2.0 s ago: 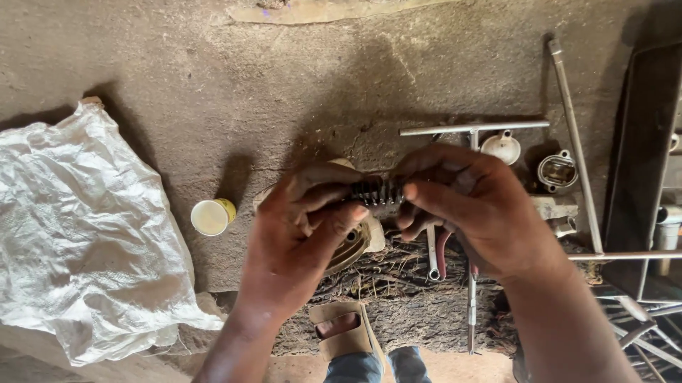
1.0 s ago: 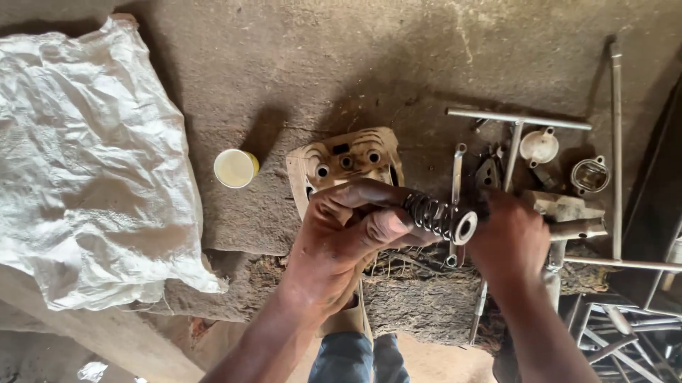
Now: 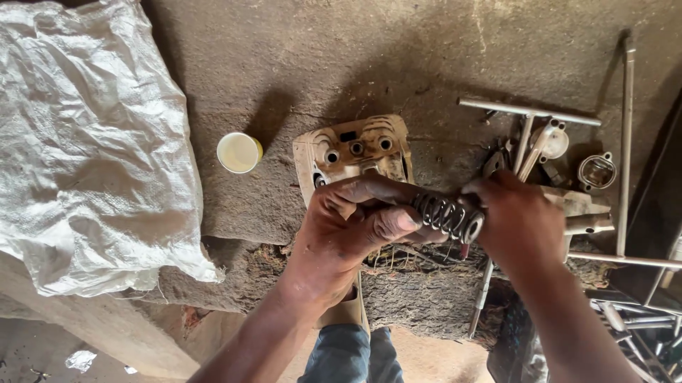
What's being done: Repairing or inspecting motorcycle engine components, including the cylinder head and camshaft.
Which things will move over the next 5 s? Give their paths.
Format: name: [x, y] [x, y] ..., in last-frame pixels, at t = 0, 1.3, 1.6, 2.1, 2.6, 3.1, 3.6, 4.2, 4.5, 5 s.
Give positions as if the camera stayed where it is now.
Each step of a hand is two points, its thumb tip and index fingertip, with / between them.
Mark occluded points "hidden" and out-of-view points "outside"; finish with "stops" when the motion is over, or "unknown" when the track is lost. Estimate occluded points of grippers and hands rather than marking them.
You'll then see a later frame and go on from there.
black valve spring: [448, 217] [363, 234] [364, 239] [374, 236] [369, 234] [366, 234] [364, 234] [360, 233] [354, 233] [345, 229]
long ring spanner: [527, 167] [511, 144] stops
left hand: [406, 220]/[419, 207] [325, 248]/[330, 241] [329, 258]/[337, 254] [343, 258]/[348, 258] [338, 258]/[343, 257] [329, 256]/[334, 257] [323, 255]/[329, 255] [323, 253]/[327, 249] [322, 255]/[325, 250] [318, 253]/[318, 248]
right hand: [490, 196]/[485, 184] [451, 190]/[448, 194] [406, 241]/[393, 233] [393, 256]/[389, 242] [396, 256]/[387, 242] [403, 258]/[390, 242] [397, 260]/[385, 246] [380, 255]/[373, 240] [363, 252]/[356, 239] [347, 250]/[341, 242]

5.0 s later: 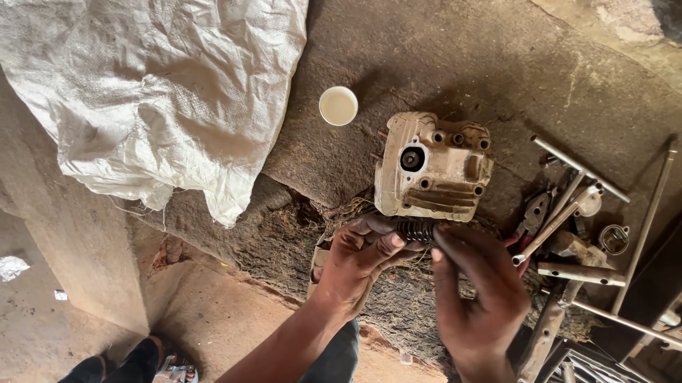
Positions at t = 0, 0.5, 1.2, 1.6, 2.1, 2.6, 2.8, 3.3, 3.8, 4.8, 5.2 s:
black valve spring: [416, 230] [379, 218] [330, 101] stops
engine cylinder head: [435, 168] [435, 168] [435, 168] [435, 168] [435, 168] [435, 168] [435, 168] [452, 173] [449, 169] [462, 134] [470, 144]
left hand: [394, 240]/[395, 236] [357, 215]/[362, 213] [299, 114]/[295, 94] [323, 126]/[307, 82] [327, 126]/[302, 88] [372, 173]/[348, 113] [451, 228]/[474, 133] [501, 196]/[515, 127] [480, 208]/[498, 126] [479, 178]/[494, 119] [455, 179]/[558, 139]
right hand: [442, 245]/[438, 236] [403, 225]/[396, 205] [327, 95]/[323, 86] [322, 97]/[319, 86] [328, 92]/[319, 82] [475, 222]/[472, 212] [457, 299]/[452, 289] [450, 310]/[445, 297] [479, 219]/[495, 197] [514, 246]/[514, 224] [363, 380]/[360, 369]

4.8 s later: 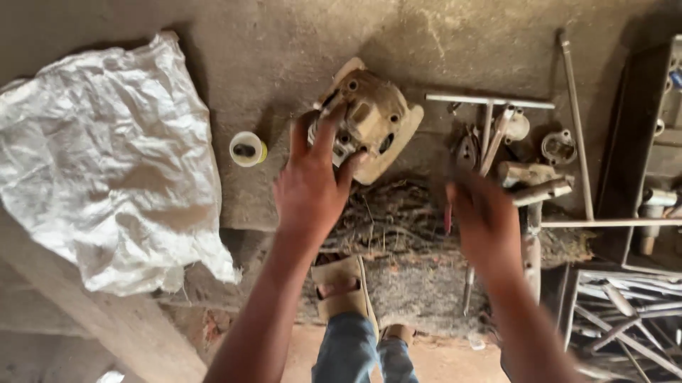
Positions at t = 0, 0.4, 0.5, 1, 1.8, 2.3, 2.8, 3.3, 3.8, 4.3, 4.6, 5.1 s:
engine cylinder head: [365, 119] [388, 124] [385, 126] [376, 136] [378, 137] [364, 133] stops
tubular socket wrench: [539, 193] [539, 193] [539, 193] [539, 193] [538, 197] [423, 132] [411, 132] [411, 134] [415, 136] [403, 145] [406, 138] [410, 127]
metal-handled hammer: [529, 174] [529, 174] [529, 174] [529, 174] [529, 174] [529, 174] [529, 174] [529, 174] [544, 168] [456, 130] [447, 126] [476, 101]
left hand: [364, 155]/[338, 105] [362, 163]/[412, 87] [361, 165]/[416, 91] [365, 171]/[382, 98] [379, 181]/[377, 95] [409, 136]/[417, 130] [409, 152]/[409, 135] [408, 152]/[405, 123] [403, 152]/[408, 121] [399, 152]/[411, 126] [398, 152]/[406, 127] [392, 150]/[406, 122]
right hand: [450, 195]/[445, 174] [437, 381]/[429, 371] outside/[432, 381] [470, 336]/[460, 322] [549, 191]/[576, 178] [446, 136]/[455, 112] [424, 138]/[426, 114] [495, 190]/[512, 160] [516, 215]/[527, 207] [462, 179]/[486, 143] [472, 170]/[504, 132] [475, 165]/[496, 132]

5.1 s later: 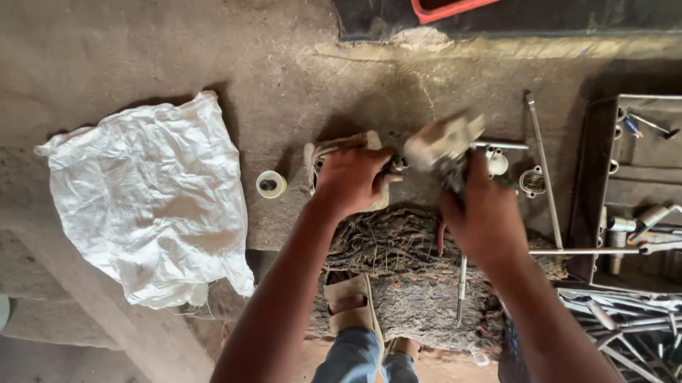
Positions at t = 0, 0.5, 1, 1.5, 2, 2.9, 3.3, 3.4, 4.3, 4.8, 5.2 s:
tubular socket wrench: [394, 164] [392, 170] [388, 169] [384, 157] [378, 155] [394, 168] [388, 176] [395, 170] [393, 167] [392, 165] [392, 161]
metal-handled hammer: [444, 141] [475, 128] [474, 140] [449, 256] [448, 274] [454, 231] [426, 157] [479, 136] [414, 160] [488, 184] [486, 250]
left hand: [381, 184]/[391, 160] [388, 183]/[390, 164] [379, 186]/[384, 161] [384, 175]/[380, 155] [388, 166]/[374, 150] [387, 183]/[386, 160] [383, 184]/[385, 160] [389, 187]/[387, 163] [387, 181]/[388, 159] [393, 180]/[386, 155] [397, 174]/[383, 151]
right hand: [447, 194]/[462, 166] [457, 189]/[475, 162] [468, 196]/[488, 164] [449, 296]/[461, 278] [444, 311]/[454, 304] [451, 269]/[460, 263] [451, 197]/[469, 162] [466, 200]/[485, 162] [445, 200]/[467, 168] [474, 235]/[491, 206] [476, 290]/[490, 277]

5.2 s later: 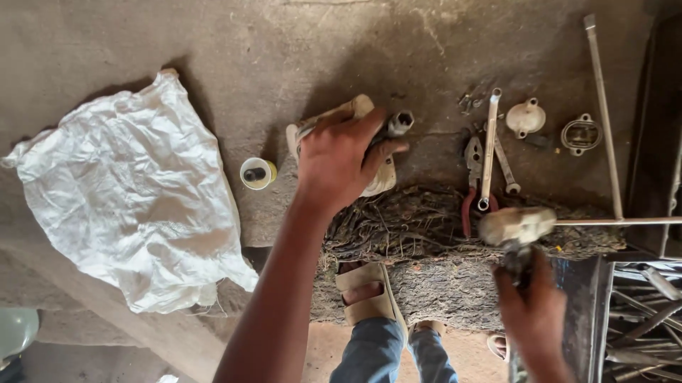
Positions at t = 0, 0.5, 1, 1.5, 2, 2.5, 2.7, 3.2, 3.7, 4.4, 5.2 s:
black valve spring: hidden hidden hidden [364, 158] [364, 158] [364, 158] [364, 158] [366, 157] [386, 157] [416, 235] [378, 246]
tubular socket wrench: [396, 126] [375, 107] [352, 141] [419, 246] hidden hidden hidden hidden hidden [422, 193] [422, 193]
metal-handled hammer: [517, 226] [543, 182] [523, 187] stops
left hand: [404, 142]/[384, 112] [390, 122]/[372, 109] [369, 151]/[354, 126] [426, 264]/[411, 244] [437, 230]/[433, 219] [450, 205]/[441, 183] [446, 214]/[446, 189] [450, 237]/[458, 200] [451, 231]/[450, 191] [399, 234]/[409, 229] [365, 240]/[372, 243]
right hand: [501, 264]/[517, 249] [533, 224]/[559, 207] [521, 215]/[534, 210] [424, 189]/[423, 177] [394, 172]/[396, 161] [423, 146]/[416, 140] [423, 140]/[413, 142] [374, 161]/[379, 149] [405, 158]/[408, 153] [452, 241]/[447, 236] [437, 263]/[426, 252]

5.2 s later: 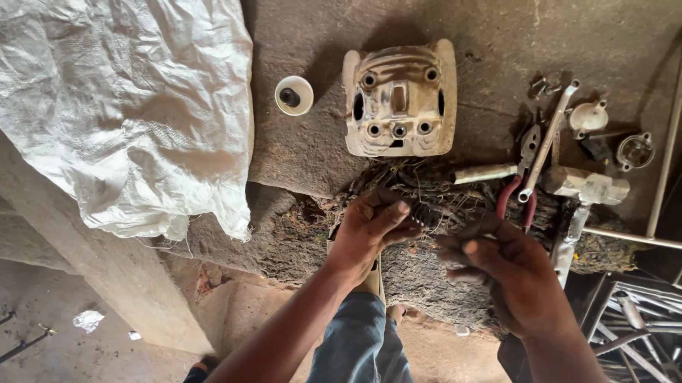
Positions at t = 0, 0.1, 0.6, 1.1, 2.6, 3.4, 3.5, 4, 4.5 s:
black valve spring: [418, 215] [412, 220] [383, 237] [378, 232] [366, 224] [372, 229] [369, 227] [370, 228] [376, 230]
left hand: [402, 206]/[404, 212] [397, 211]/[400, 213] [363, 235]/[366, 234] [359, 233]/[363, 233] [348, 230]/[350, 229] [353, 232]/[355, 229] [352, 232]/[354, 229] [354, 231]/[357, 227] [359, 232]/[361, 231]
right hand: [473, 246]/[459, 234] [466, 247]/[453, 239] [422, 251]/[414, 241] [412, 237]/[408, 230] [423, 235]/[412, 214] [436, 238]/[422, 223] [436, 242]/[422, 226] [431, 243]/[422, 233] [426, 238]/[412, 231]

